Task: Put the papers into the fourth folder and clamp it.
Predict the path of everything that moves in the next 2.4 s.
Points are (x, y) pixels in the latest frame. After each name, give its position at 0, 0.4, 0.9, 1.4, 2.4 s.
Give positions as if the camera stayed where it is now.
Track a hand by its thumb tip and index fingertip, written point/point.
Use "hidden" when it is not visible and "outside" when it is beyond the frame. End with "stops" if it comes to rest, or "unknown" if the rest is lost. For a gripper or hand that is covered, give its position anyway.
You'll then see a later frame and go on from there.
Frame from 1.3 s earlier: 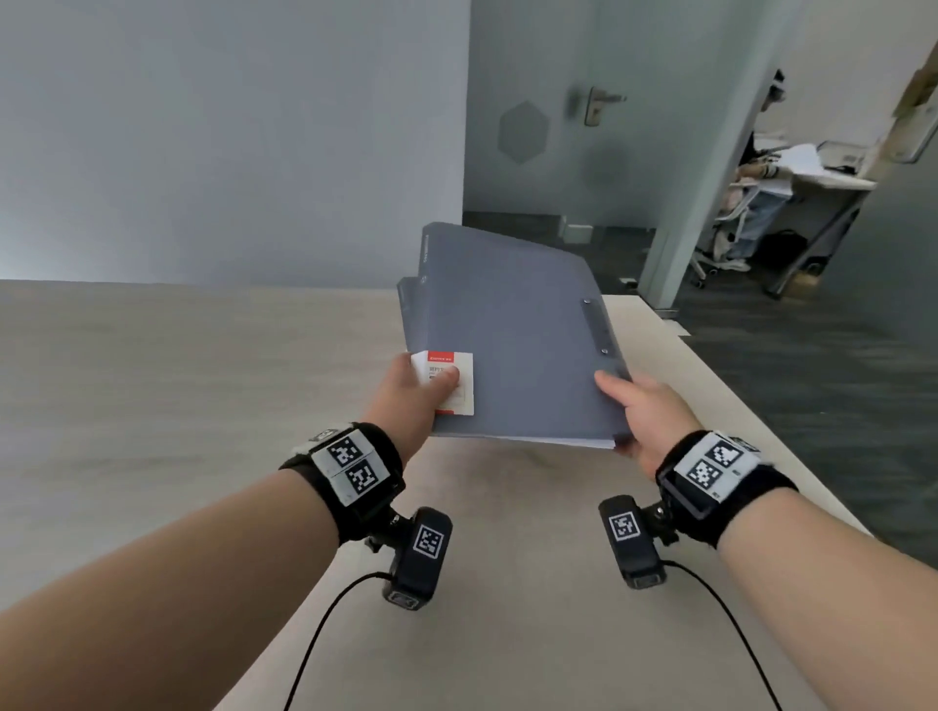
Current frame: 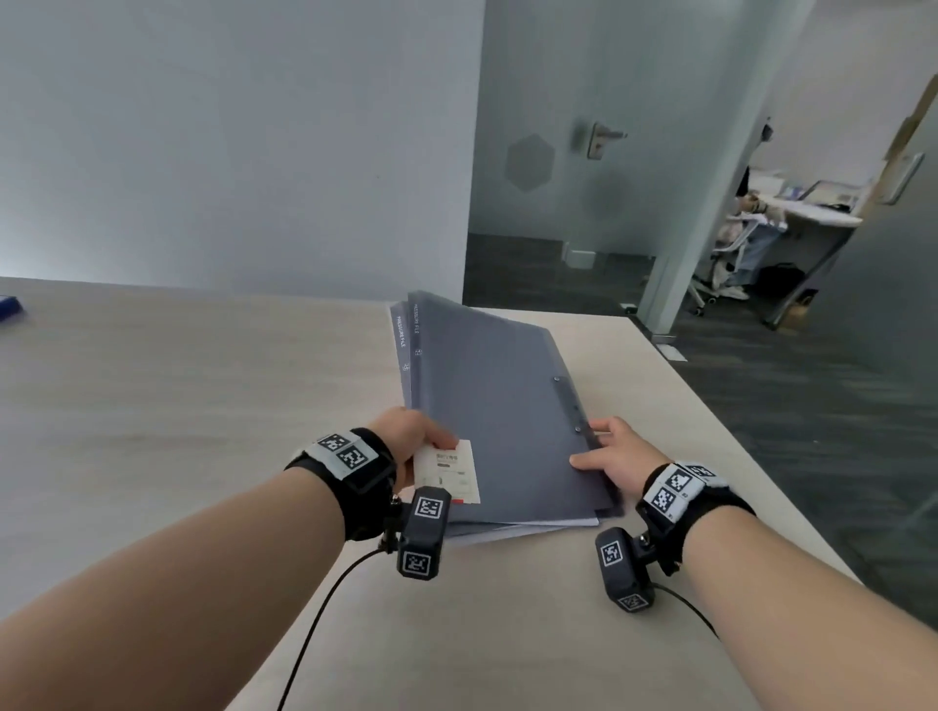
stack of gray folders: (495, 418) (517, 404) (510, 422) (529, 404) (596, 361)
left hand: (444, 457)/(441, 444) (422, 499)/(420, 413) (430, 497)/(387, 387) (421, 523)/(411, 454) (567, 383)/(562, 388)
right hand: (570, 465)/(582, 434) (577, 449)/(587, 421) (587, 470)/(591, 408) (571, 523)/(563, 482) (657, 395)/(662, 401)

